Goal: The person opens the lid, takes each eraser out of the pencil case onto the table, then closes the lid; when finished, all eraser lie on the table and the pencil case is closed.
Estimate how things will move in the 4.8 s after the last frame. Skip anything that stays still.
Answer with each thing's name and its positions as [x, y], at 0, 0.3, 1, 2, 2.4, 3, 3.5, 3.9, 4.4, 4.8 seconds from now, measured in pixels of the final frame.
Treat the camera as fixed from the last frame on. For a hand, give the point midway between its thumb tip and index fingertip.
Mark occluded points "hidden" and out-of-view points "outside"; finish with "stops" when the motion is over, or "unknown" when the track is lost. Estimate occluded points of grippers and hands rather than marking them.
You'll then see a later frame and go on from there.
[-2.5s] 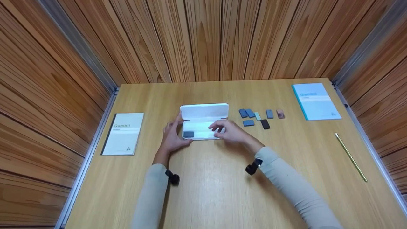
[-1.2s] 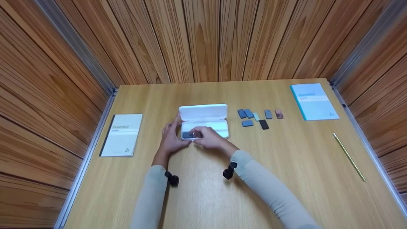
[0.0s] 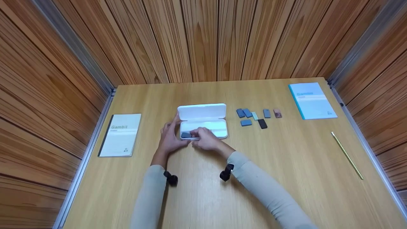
dark gray-blue eraser: [186, 135] [187, 135] [185, 135] [186, 135] [185, 134] [187, 132] [196, 130] [211, 124] [230, 119] [251, 118]
right hand: [194, 138] [194, 138] [192, 137] [188, 135] [188, 135] [191, 132] [200, 129] [214, 124] [236, 118] [256, 117]

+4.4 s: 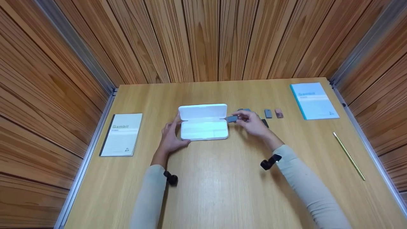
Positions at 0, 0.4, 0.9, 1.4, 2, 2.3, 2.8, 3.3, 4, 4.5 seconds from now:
dark gray-blue eraser: [231, 119] [253, 119] [272, 117] [275, 125] stops
right hand: [237, 118] [258, 117] [277, 117] [281, 123] [282, 122] [281, 121] [270, 120] [253, 116] [234, 108] [228, 108]

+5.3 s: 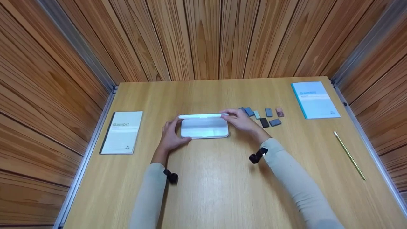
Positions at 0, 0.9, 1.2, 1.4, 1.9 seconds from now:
right hand: [223, 116] [221, 129] stops

